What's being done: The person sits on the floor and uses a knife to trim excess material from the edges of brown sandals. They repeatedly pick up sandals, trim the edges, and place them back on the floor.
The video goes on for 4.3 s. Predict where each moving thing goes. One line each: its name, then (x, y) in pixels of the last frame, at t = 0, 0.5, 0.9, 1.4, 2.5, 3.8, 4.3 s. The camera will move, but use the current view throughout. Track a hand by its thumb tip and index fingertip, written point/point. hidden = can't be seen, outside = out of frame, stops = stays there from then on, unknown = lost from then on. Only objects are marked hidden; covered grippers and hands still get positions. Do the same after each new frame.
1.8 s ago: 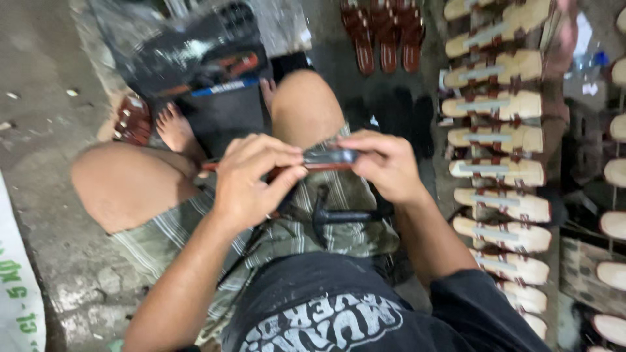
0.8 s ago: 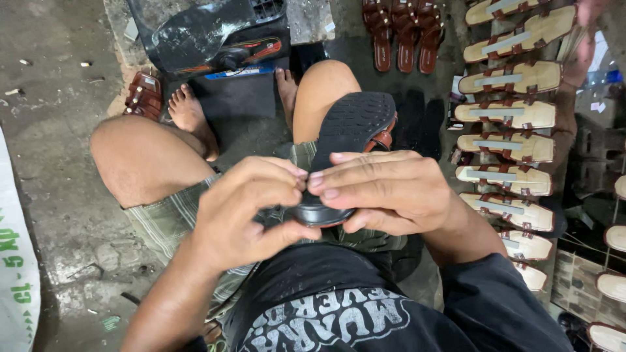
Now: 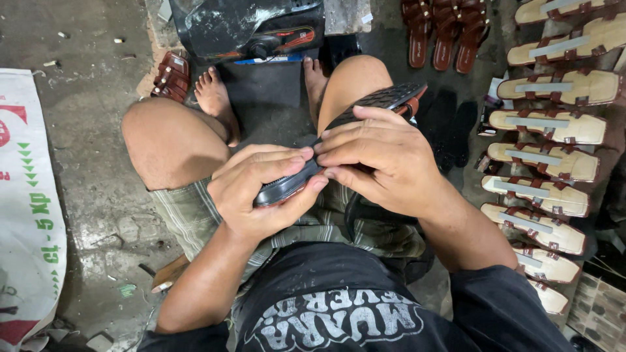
brown strappy sandal: (337, 142) (329, 117) (326, 105) (297, 160) (298, 175) (295, 207) (293, 206)
black-handled hand tool: (370, 213) (370, 213) (370, 213) (370, 213) (370, 213) (364, 252) (365, 243)
left hand: (323, 173)/(297, 158) (236, 152)/(254, 127) (291, 183)/(291, 165) (300, 164)/(301, 153) (260, 198)/(232, 123) (311, 259)/(286, 158) (310, 263)/(292, 165)
right hand: (328, 172)/(326, 159) (340, 215)/(350, 197) (343, 157)/(334, 125) (322, 187)/(310, 182) (321, 220)/(316, 185) (340, 259)/(336, 249) (344, 257)/(337, 248)

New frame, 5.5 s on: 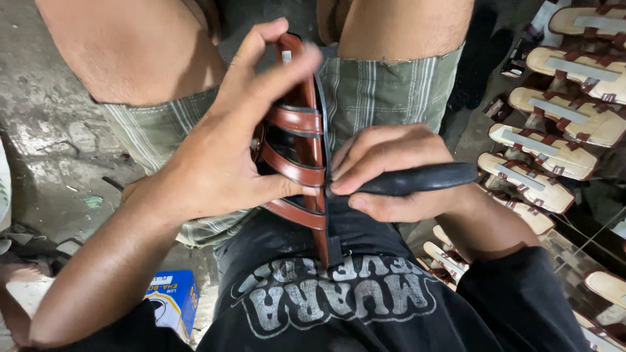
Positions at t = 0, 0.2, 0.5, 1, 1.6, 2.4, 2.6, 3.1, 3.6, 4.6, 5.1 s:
brown strappy sandal: (303, 152) (302, 157) (304, 165) (311, 132) (327, 143) (336, 152) (332, 140) (329, 146) (332, 164) (313, 176) (297, 175)
black-handled hand tool: (406, 181) (405, 192) (406, 198) (430, 172) (454, 183) (487, 175) (472, 179) (480, 186) (550, 175) (414, 207) (409, 215)
left hand: (308, 193)/(302, 61) (311, 206)/(287, 32) (319, 208)/(289, 54) (325, 167)/(301, 17) (349, 184)/(342, 62) (349, 186)/(352, 83) (349, 169)/(353, 78) (350, 168)/(358, 108) (363, 179)/(378, 97) (330, 207)/(357, 171) (330, 237)/(333, 218)
right hand: (355, 202)/(346, 189) (359, 203)/(352, 189) (354, 208)/(350, 194) (367, 179)/(361, 159) (383, 196)/(377, 183) (399, 196)/(392, 179) (389, 182)/(386, 161) (395, 189)/(390, 171) (423, 194)/(415, 176) (364, 214)/(360, 203) (366, 232)/(358, 224)

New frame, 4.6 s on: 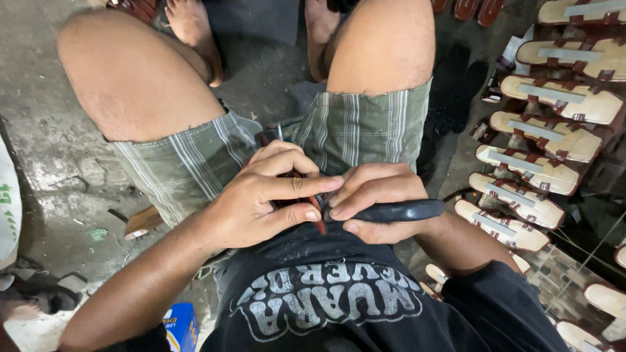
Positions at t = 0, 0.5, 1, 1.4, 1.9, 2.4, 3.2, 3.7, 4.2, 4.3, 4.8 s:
brown strappy sandal: (298, 191) (286, 191) (292, 187) (294, 185) (290, 188) (290, 186) (310, 142) (314, 142) (313, 148) (314, 149) (319, 162)
black-handled hand tool: (389, 211) (389, 221) (386, 227) (382, 219) (386, 224) (396, 241) (394, 220) (388, 209) (391, 199) (390, 199) (398, 194)
left hand: (316, 218)/(337, 183) (319, 247)/(321, 228) (321, 259)/(327, 222) (312, 245)/(322, 178) (319, 262)/(329, 213) (330, 258)/(325, 218) (319, 221)/(324, 111) (324, 221)/(332, 114) (319, 216)/(340, 130) (319, 215)/(340, 135) (306, 183)/(308, 71)
right hand: (348, 222)/(343, 212) (352, 240)/(344, 232) (347, 251)/(337, 240) (347, 241)/(335, 231) (349, 248)/(339, 238) (350, 257)/(342, 237) (356, 230)/(354, 213) (350, 218)/(347, 210) (351, 213)/(348, 203) (350, 212)/(347, 202) (362, 211)/(357, 200)

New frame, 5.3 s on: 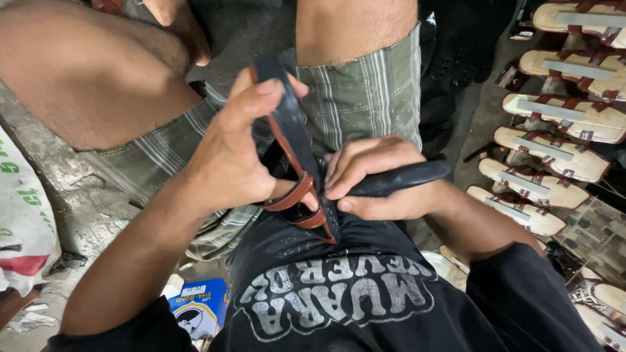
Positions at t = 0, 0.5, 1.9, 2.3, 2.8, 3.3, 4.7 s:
brown strappy sandal: (295, 156) (301, 162) (314, 169) (325, 135) (324, 133) (294, 151) (257, 133)
black-handled hand tool: (393, 180) (393, 169) (399, 135) (413, 171) (411, 171) hidden (381, 186)
left hand: (315, 202)/(285, 84) (304, 180)/(284, 86) (315, 155)/(309, 61) (324, 201)/(330, 94) (329, 200)/(321, 108) (310, 215)/(254, 76) (240, 113)/(248, 82)
right hand: (343, 204)/(336, 195) (344, 192)/(338, 181) (345, 162)/(337, 150) (371, 195)/(364, 184) (357, 194)/(352, 182) (365, 199)/(353, 152) (290, 170)/(279, 151)

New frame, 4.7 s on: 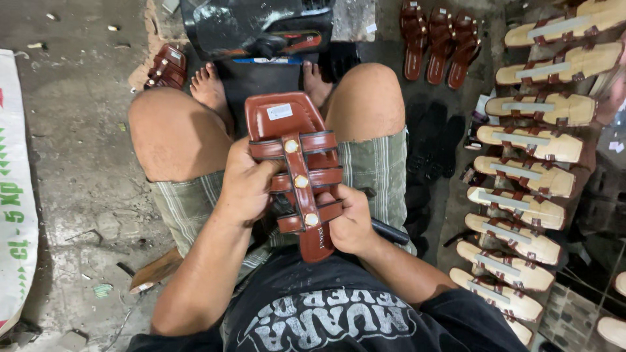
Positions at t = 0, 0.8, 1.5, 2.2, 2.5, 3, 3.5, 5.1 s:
brown strappy sandal: (296, 174) (437, 52) (394, 46) (400, 34) (391, 38) stops
black rubber sole: (259, 15) (259, 15) (259, 15) (259, 15) (259, 15) (259, 15) (259, 15) (274, 31)
black rubber sole: hidden hidden (357, 41) (357, 41) (353, 41) hidden hidden outside
left hand: (284, 161)/(295, 140) (352, 39)/(373, 17) (392, 66)/(391, 61) (400, 56)/(396, 56) (400, 59)/(398, 58) (395, 63)/(394, 59) (393, 60)/(392, 59) outside
right hand: (312, 207)/(305, 193) (401, 164)/(388, 150) (381, 91)/(378, 93) (367, 73)/(384, 62) (328, 83)/(355, 71) (318, 89)/(327, 74) (330, 84)/(345, 57) (319, 33)/(274, 2)

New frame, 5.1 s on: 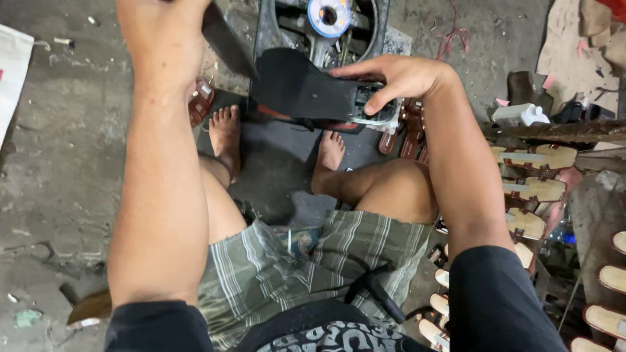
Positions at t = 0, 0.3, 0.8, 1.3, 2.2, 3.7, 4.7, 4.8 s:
black rubber sole: (318, 93) (323, 91) (310, 87) (319, 89) (324, 88) (318, 80) stops
black rubber sole: (227, 41) (249, 44) (278, 25) (287, 21) outside (397, 22) (313, 170) (319, 249)
left hand: outside outside (298, 35)/outside (297, 48)/outside (281, 124)/(295, 32) (340, 78)/(335, 27) (355, 143)/(339, 110) (384, 227)/(370, 187)
right hand: (370, 117)/(334, 75) (375, 112)/(352, 84) (315, 127)/(334, 44) (297, 121)/(313, 49) (394, 43)/outside (409, 42)/(401, 43) (433, 235)/(460, 212) (425, 260)/(459, 227)

